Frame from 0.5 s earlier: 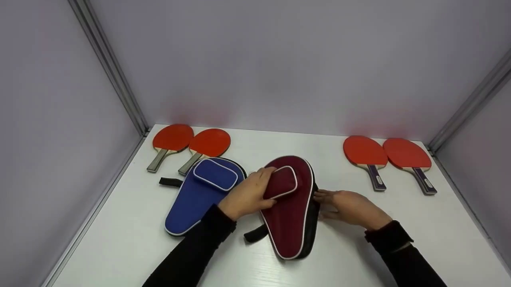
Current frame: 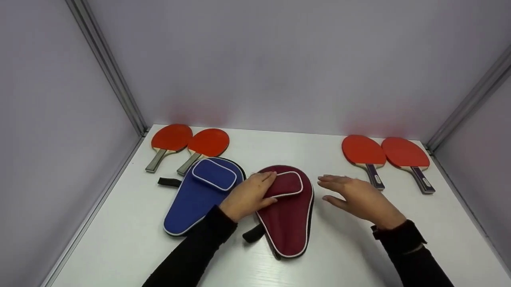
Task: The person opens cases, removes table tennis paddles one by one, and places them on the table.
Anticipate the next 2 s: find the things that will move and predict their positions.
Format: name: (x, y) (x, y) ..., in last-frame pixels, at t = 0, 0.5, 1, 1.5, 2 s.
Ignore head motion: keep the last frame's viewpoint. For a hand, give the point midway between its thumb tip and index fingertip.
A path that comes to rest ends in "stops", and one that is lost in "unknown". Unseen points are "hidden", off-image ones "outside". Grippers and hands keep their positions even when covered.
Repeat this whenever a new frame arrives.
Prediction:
maroon paddle case: (285, 207) (282, 207) (283, 207) (287, 195) (302, 178)
right hand: (321, 190) (288, 225) (284, 240) (290, 226) (302, 206)

